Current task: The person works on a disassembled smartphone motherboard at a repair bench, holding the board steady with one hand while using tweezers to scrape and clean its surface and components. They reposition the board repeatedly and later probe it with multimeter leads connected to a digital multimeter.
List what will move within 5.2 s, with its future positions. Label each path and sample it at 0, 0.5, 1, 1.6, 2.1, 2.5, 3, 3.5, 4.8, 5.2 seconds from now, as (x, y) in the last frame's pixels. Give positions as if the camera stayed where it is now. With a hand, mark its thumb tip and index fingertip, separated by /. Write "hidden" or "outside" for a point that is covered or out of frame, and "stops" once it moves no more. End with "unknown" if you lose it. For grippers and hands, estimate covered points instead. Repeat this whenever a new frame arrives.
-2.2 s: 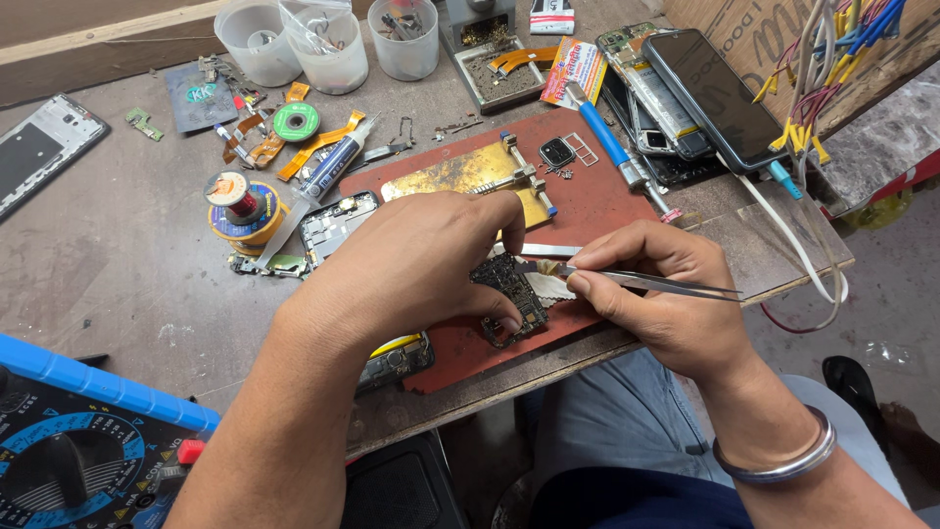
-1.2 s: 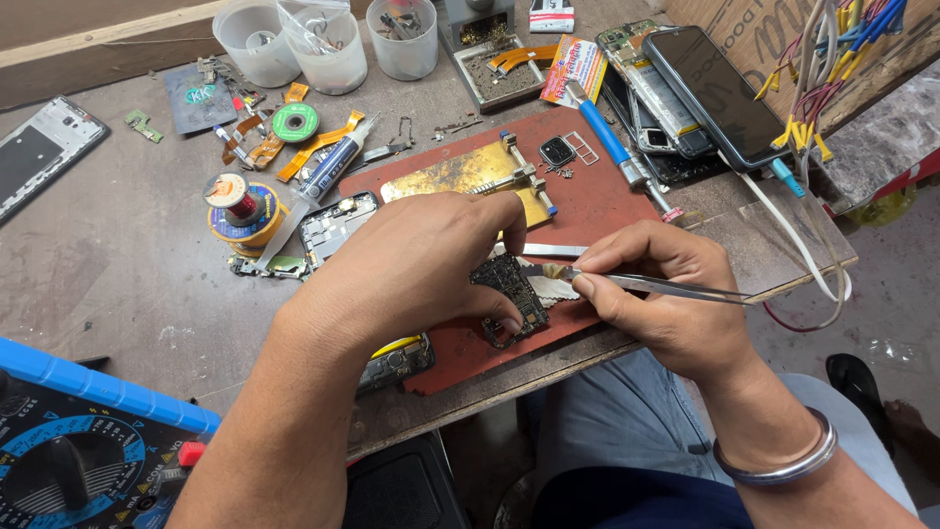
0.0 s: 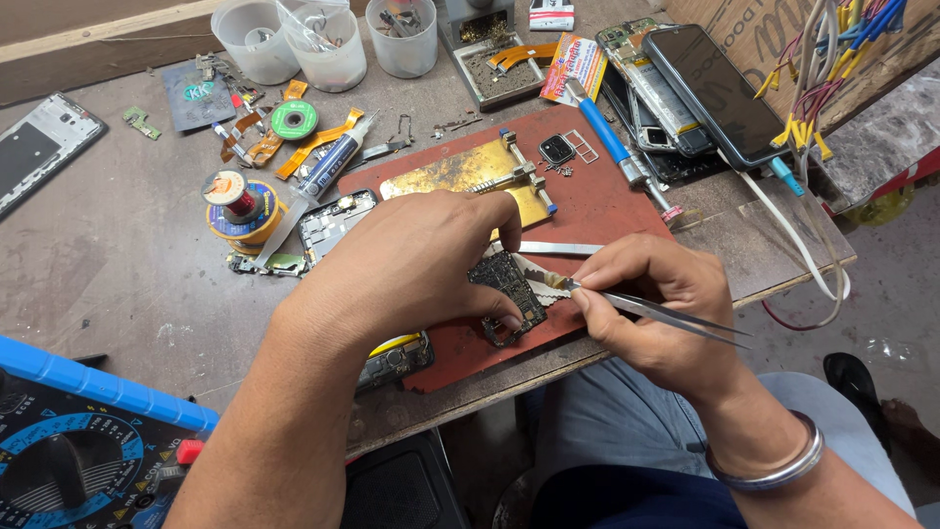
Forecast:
metal tweezers with taped blade end: (640, 306) (632, 311) (634, 315) (621, 327) (625, 319) (640, 314) (628, 325) (628, 324) (602, 355) (606, 342)
right hand: (583, 294)/(589, 287) (577, 300)/(586, 289) (579, 303)/(585, 289) (566, 307)/(580, 295) (573, 303)/(578, 290) (588, 303)/(601, 293) (573, 308)/(585, 300) (573, 309)/(585, 300) (554, 323)/(566, 318) (559, 317)/(573, 309)

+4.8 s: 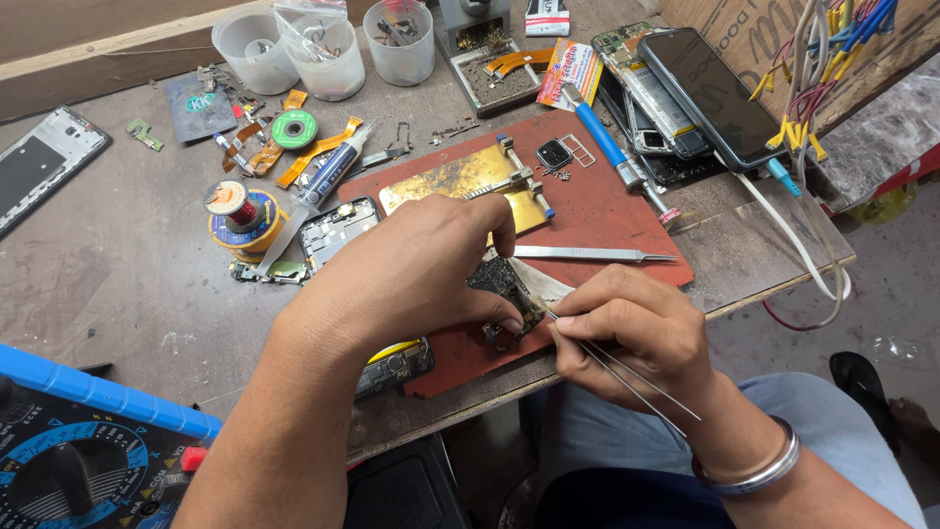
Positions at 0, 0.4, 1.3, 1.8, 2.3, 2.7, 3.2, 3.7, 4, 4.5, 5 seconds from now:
metal tweezers with taped blade end: (602, 357) (606, 344) (612, 336) (620, 324) (637, 313) (645, 307) (644, 310) (635, 307) (636, 307) stops
left hand: (513, 332)/(496, 247) (513, 332)/(498, 248) (512, 336)/(499, 248) (513, 335)/(503, 247) (511, 329)/(508, 239) (498, 291)/(526, 212) (500, 342)/(523, 206) (498, 344)/(521, 211) (497, 345)/(520, 218) (499, 344)/(522, 219) (495, 342)/(509, 223)
right hand: (553, 326)/(566, 321) (559, 320)/(572, 312) (560, 315)/(574, 303) (570, 301)/(593, 288) (588, 295)/(601, 281) (594, 286)/(604, 274) (591, 289)/(592, 283) stops

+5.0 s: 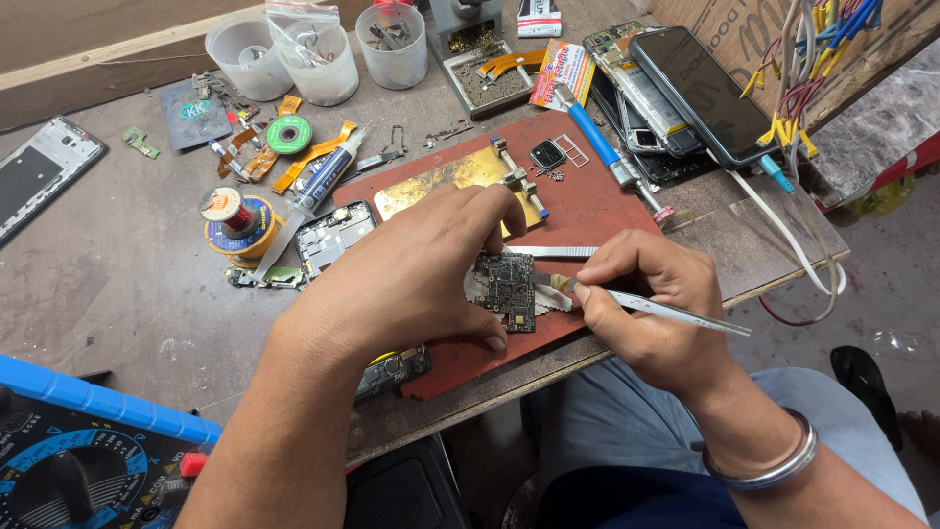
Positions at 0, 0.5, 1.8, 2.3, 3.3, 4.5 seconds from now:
metal tweezers with taped blade end: (639, 303) (621, 329) (621, 325) (615, 328) (611, 330) (619, 327)
left hand: (492, 342)/(504, 223) (505, 358)/(512, 234) stops
right hand: (585, 286)/(591, 285) (573, 300)/(581, 292) (569, 298)/(587, 290) (563, 301)/(577, 293) (560, 305)/(572, 296) (571, 301)/(581, 297)

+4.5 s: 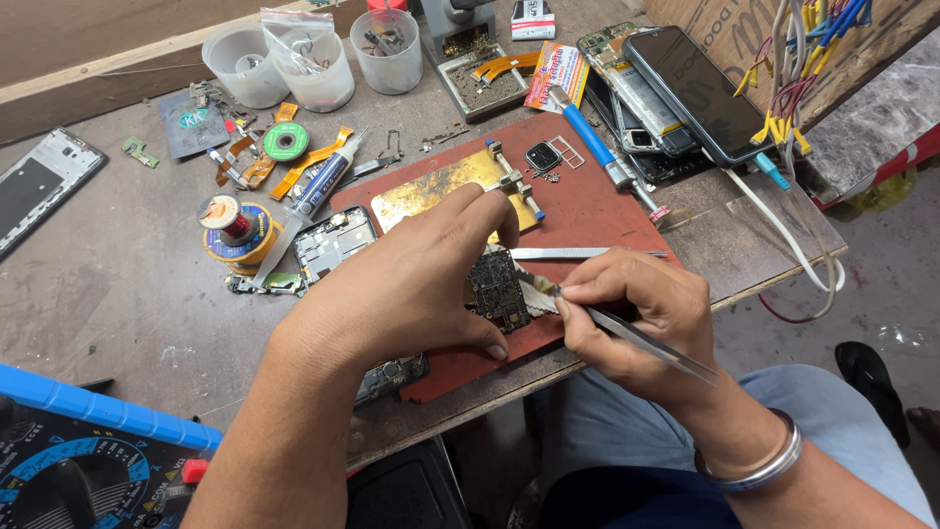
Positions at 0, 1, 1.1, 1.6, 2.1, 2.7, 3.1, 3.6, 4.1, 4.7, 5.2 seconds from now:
smartphone motherboard: (498, 291) (508, 262) stops
metal tweezers with taped blade end: (617, 328) (662, 292) (659, 303) (625, 331) (609, 343) (614, 336) (613, 336) (607, 340) (599, 348) stops
left hand: (502, 360)/(506, 240) (497, 296)/(504, 214) (507, 315)/(490, 229) (500, 321)/(487, 240) stops
right hand: (569, 302)/(579, 298) (617, 277)/(629, 263) (608, 284)/(621, 276) (573, 301)/(591, 300) (562, 314)/(575, 312) (568, 306)/(581, 305) (568, 307)/(578, 303) (567, 308)/(575, 302) (562, 317)/(568, 312) stops

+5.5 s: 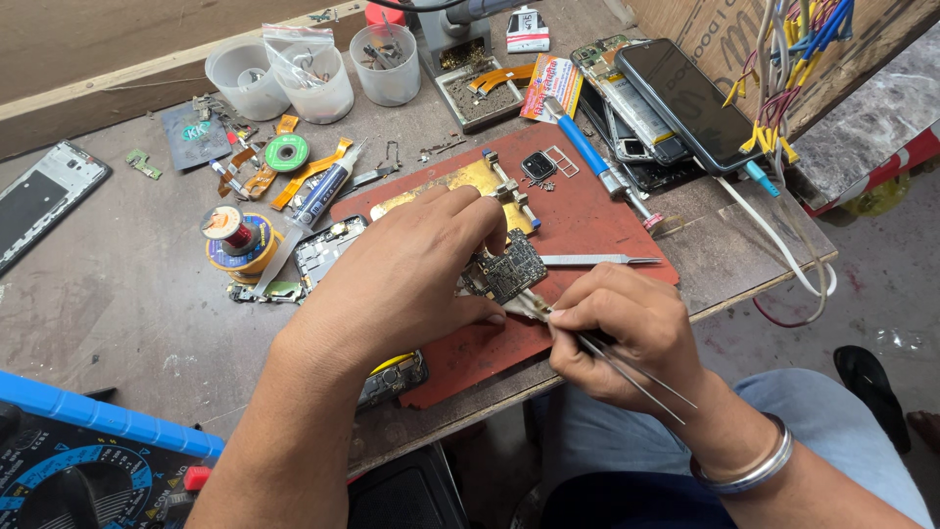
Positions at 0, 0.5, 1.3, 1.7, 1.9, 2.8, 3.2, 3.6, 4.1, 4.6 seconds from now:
metal tweezers with taped blade end: (599, 351) (606, 343) (643, 327) (615, 284) (613, 292) (561, 232) (547, 203) (549, 209) stops
left hand: (495, 327)/(487, 250) (495, 327)/(485, 250) (500, 323)/(484, 249) (501, 262)/(477, 241) (494, 232)/(472, 228) (440, 312)/(421, 296) (430, 253)/(404, 243) (456, 244)/(416, 243) (437, 244)/(404, 246) (427, 245)/(394, 247)
right hand: (558, 323)/(564, 318) (562, 318)/(569, 312) (584, 299)/(601, 296) (579, 270)/(606, 257) (554, 274)/(578, 263) (535, 238)/(539, 199) (513, 232)/(541, 151) (521, 228)/(549, 144) (522, 226)/(549, 135) (522, 234)/(550, 140)

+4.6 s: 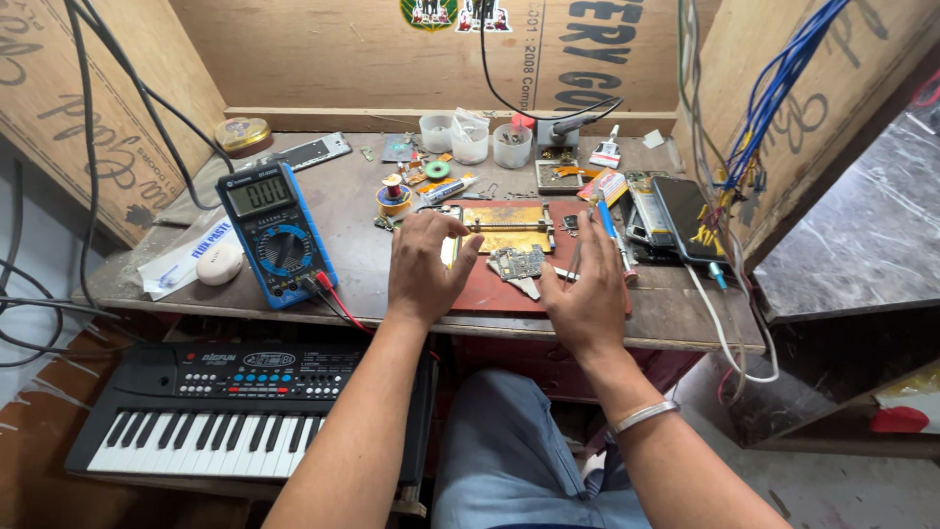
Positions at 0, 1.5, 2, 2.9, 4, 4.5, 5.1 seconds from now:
metal tweezers with taped blade end: (574, 259) (604, 279) (615, 284) (601, 303) (601, 297) (597, 292) (591, 313)
left hand: (480, 239)/(461, 235) (477, 247)/(463, 245) (518, 285)/(513, 257) (518, 335)/(506, 308) (527, 293)/(522, 264) (522, 279)/(518, 227) (514, 291)/(511, 242)
right hand: (546, 267)/(586, 214) (585, 263)/(582, 256) (614, 272)/(609, 252) (583, 296)/(592, 283) (581, 281)/(595, 267) (578, 281)/(588, 266) (563, 297)/(570, 284)

